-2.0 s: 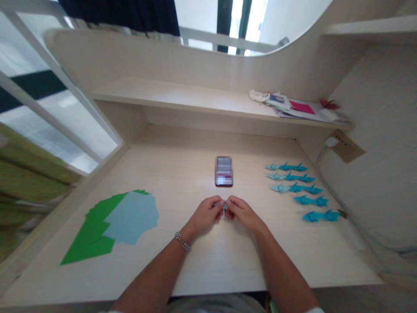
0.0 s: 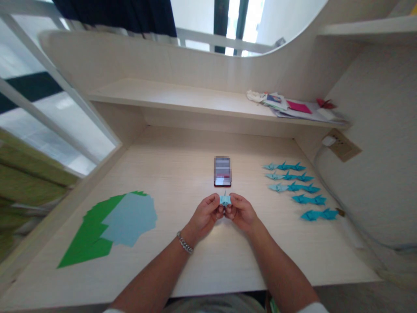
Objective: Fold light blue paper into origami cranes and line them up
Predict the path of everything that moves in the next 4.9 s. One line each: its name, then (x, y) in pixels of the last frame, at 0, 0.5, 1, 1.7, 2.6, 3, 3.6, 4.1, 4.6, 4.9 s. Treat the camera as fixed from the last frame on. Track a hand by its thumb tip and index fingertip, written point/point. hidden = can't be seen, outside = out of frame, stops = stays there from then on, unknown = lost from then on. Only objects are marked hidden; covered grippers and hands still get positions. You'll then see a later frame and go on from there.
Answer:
light blue origami crane: (225, 200) (225, 199) (226, 197) (224, 197) (225, 197) (226, 193) (226, 191) (233, 188) (280, 201) (280, 199)
left hand: (220, 197)/(220, 206) (219, 197)/(218, 205) (220, 196)/(219, 205) (215, 196)/(215, 205) (216, 196)/(216, 202) (218, 194)/(217, 202) (219, 194)/(217, 202) (222, 197)/(217, 206) (228, 205)/(223, 207) (228, 205)/(224, 208)
right hand: (231, 199)/(231, 204) (234, 196)/(237, 208) (233, 193)/(234, 199) (233, 194)/(235, 200) (234, 193)/(234, 199) (241, 187)/(238, 196) (228, 199)/(227, 196) (239, 193)/(237, 193) (285, 207)/(283, 205) (285, 202)/(284, 200)

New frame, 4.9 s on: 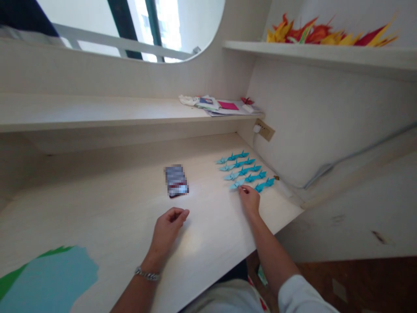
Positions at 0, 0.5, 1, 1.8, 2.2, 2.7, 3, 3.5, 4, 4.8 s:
light blue paper sheet: (49, 284) (49, 284) (49, 284) (49, 284) (49, 284) (39, 294) (30, 293) (165, 222) (184, 214) (180, 210)
left hand: (190, 212)/(187, 217) (190, 214)/(188, 218) (190, 214)/(188, 219) (190, 214)/(190, 219) (172, 223)/(175, 224) (58, 298)/(25, 309) (59, 299)/(49, 297) (165, 234)/(166, 220) (181, 212)/(172, 200) (179, 212)/(180, 211)
right hand: (241, 187)/(240, 186) (241, 186)/(241, 186) (241, 187)/(241, 186) (229, 199)/(227, 199) (201, 202)/(199, 203) (203, 201)/(202, 203) (203, 201)/(203, 203) (179, 222)/(179, 216) (192, 205)/(192, 207) (194, 208)/(193, 208)

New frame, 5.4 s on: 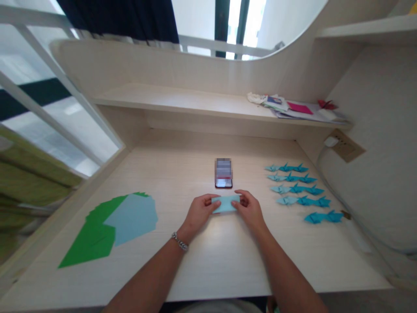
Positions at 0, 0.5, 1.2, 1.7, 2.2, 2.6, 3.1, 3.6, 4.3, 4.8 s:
light blue paper sheet: (225, 203) (225, 203) (228, 205) (227, 206) (227, 206) (226, 207) (225, 207) (225, 212) (223, 214) (221, 219)
left hand: (221, 203)/(222, 199) (221, 201)/(222, 195) (224, 201)/(224, 197) (223, 203)/(223, 198) (222, 203)/(224, 200) (222, 204)/(224, 199) (220, 204)/(222, 200) (221, 208)/(223, 204) (222, 206)/(224, 207) (223, 206)/(224, 208)
right hand: (233, 203)/(234, 192) (233, 198)/(232, 196) (236, 200)/(232, 197) (236, 201)/(232, 197) (235, 202)/(232, 198) (235, 202)/(231, 199) (234, 202)/(229, 199) (232, 205)/(226, 203) (231, 202)/(230, 195) (228, 205)/(229, 199)

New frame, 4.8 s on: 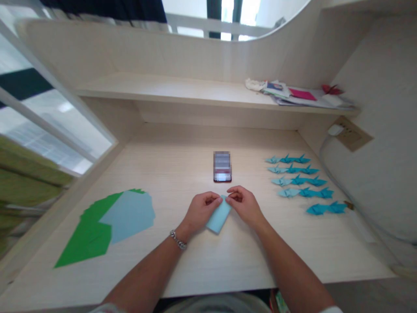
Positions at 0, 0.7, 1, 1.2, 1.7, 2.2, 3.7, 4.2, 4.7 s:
light blue paper sheet: (220, 215) (222, 209) (223, 208) (221, 207) (219, 203) (220, 201) (226, 203) (225, 212) (224, 214)
left hand: (222, 200)/(223, 203) (221, 195)/(221, 196) (220, 195)/(220, 197) (220, 194)/(219, 195) (217, 192)/(216, 193) (216, 190)/(216, 190) (218, 193)/(218, 194) (222, 198)/(223, 201) (223, 198)/(223, 202)
right hand: (227, 200)/(228, 193) (231, 191)/(233, 187) (227, 193)/(228, 196) (227, 193)/(226, 195) (222, 199)/(223, 201) (221, 201)/(223, 203) (229, 195)/(228, 196) (227, 197)/(227, 198) (226, 196)/(227, 199)

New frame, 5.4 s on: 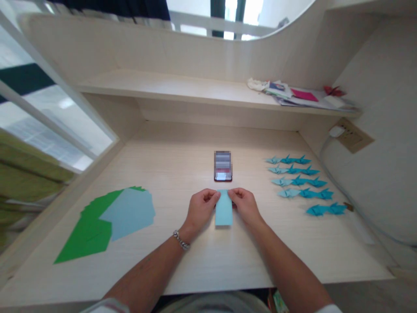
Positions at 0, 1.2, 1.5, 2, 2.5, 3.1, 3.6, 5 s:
light blue paper sheet: (223, 210) (221, 207) (213, 196) (224, 210) (223, 212) (219, 209) (217, 213) (218, 216)
left hand: (221, 195)/(221, 197) (218, 194)/(218, 196) (207, 186)/(207, 187) (219, 203)/(221, 206) (221, 203)/(223, 203) (222, 201)/(222, 201) (220, 201)/(221, 199) (220, 206)/(224, 205)
right hand: (230, 192)/(229, 196) (228, 202)/(226, 204) (234, 195)/(234, 195) (231, 197)/(231, 198) (231, 198)/(231, 199) (228, 199)/(228, 197) (228, 202)/(226, 202) (226, 204)/(223, 203)

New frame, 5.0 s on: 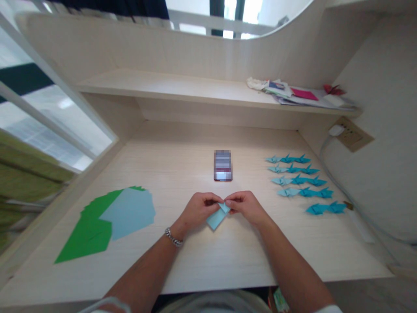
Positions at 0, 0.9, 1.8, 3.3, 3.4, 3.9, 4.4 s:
left hand: (220, 205)/(225, 204) (222, 205)/(225, 204) (216, 198)/(222, 195) (221, 204)/(222, 203) stops

